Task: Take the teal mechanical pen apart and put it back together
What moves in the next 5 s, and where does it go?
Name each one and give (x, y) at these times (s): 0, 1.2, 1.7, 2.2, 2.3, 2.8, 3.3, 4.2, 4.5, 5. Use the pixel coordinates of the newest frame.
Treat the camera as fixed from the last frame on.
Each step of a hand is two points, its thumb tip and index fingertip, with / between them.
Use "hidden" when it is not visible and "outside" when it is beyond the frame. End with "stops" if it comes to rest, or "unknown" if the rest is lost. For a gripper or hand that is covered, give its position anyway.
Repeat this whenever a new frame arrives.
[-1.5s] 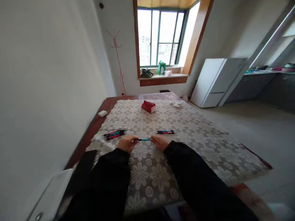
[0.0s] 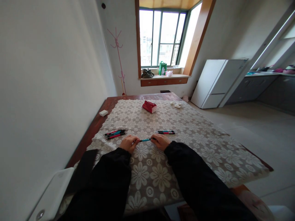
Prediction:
teal pen barrel: (146, 141) (150, 136) (149, 140) (151, 142) (151, 144) stops
left hand: (140, 141)/(140, 141) (136, 139)/(138, 138) (135, 140)/(137, 138) (136, 140)/(138, 138) (137, 140)/(139, 138) (138, 141)/(141, 139) (135, 141)/(139, 138) (139, 144)/(140, 144) (138, 143)/(139, 143) (134, 144)/(138, 140)

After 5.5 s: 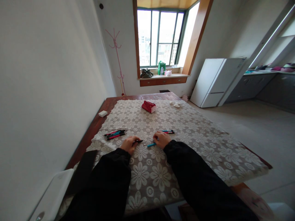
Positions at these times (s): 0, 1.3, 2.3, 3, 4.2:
right hand: (155, 138)/(154, 139) (155, 138)/(154, 139) (154, 139)/(153, 140) (151, 141)/(151, 142) (147, 152)/(142, 146)

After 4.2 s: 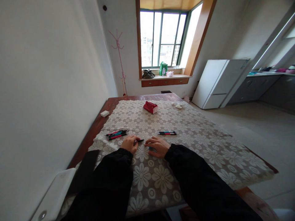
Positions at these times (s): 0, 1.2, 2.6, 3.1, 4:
right hand: (149, 154)/(143, 147) (152, 144)/(147, 145) (154, 141)/(153, 140) (154, 138)/(154, 140) (152, 147)/(151, 147)

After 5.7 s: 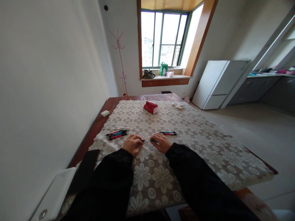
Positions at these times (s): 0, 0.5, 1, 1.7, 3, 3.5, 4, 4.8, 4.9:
teal pen barrel: (154, 141) (153, 141) (152, 143) (151, 144) (156, 137) (156, 139) (154, 135) (151, 141) (151, 141)
thin white pen refill: (148, 147) (148, 147) (148, 147) (148, 147) (148, 147) (138, 141) (138, 138) (144, 141) (145, 141)
left hand: (141, 145)/(143, 145) (142, 142)/(143, 142) (144, 144)/(144, 143) (145, 145)/(144, 145) (143, 147)/(144, 146) (137, 140)/(139, 140) (137, 138)/(138, 139) (144, 143)/(143, 141) (144, 143)/(144, 142)
right hand: (152, 142)/(151, 142) (151, 143)/(150, 142) (149, 145)/(148, 144) (149, 146)/(147, 145) (155, 134)/(155, 133) (155, 135)/(155, 132) (154, 137)/(153, 133) (151, 143)/(147, 139) (151, 142)/(147, 139)

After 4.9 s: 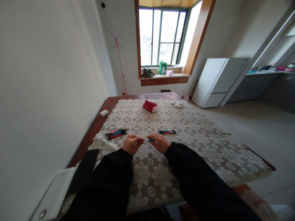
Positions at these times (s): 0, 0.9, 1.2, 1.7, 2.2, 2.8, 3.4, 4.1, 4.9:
teal pen barrel: (151, 140) (151, 141) (151, 141) (153, 137) (154, 137) (154, 137) (153, 139) (153, 149) (153, 148)
thin white pen refill: (144, 141) (145, 141) (144, 141) (148, 135) (152, 130) (155, 125) (154, 126) (143, 140) (144, 140)
left hand: (143, 142)/(143, 141) (143, 142)/(143, 141) (144, 143)/(144, 137) (140, 143)/(142, 142) (141, 143)/(142, 142) (142, 146)/(143, 146) (142, 145)/(144, 145) (138, 135)/(137, 133) (139, 136)/(139, 135)
right hand: (150, 141)/(146, 138) (149, 142)/(147, 141) (150, 142)/(147, 141) (152, 137)/(151, 135) (153, 135)/(153, 133) (155, 133)/(154, 132) (155, 134)/(154, 132) (149, 145)/(147, 144) (149, 145)/(147, 144)

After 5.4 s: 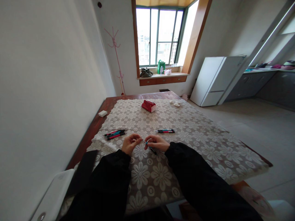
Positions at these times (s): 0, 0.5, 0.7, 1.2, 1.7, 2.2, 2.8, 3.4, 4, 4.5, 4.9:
teal pen barrel: (151, 148) (151, 148) (151, 148) (152, 147) (151, 147) (152, 142) (153, 139) (153, 138) (152, 139) stops
thin white pen refill: (143, 141) (143, 142) (143, 142) (144, 141) (143, 141) (147, 133) (145, 136) (145, 137) (146, 139) hidden hidden
left hand: (142, 140)/(140, 138) (142, 139)/(141, 139) (141, 140)/(141, 140) (140, 139)/(140, 138) (140, 139)/(140, 139) (136, 141)/(138, 139) (134, 138)/(136, 135) (136, 139)/(138, 137) (140, 140)/(142, 137) (142, 141)/(143, 138) (142, 141)/(142, 140)
right hand: (147, 145)/(146, 143) (147, 146)/(145, 144) (147, 146)/(145, 144) (147, 144)/(146, 142) (146, 145)/(146, 143) (149, 138)/(149, 136) (150, 139)/(148, 138) (150, 139)/(147, 138) (148, 141)/(147, 139) stops

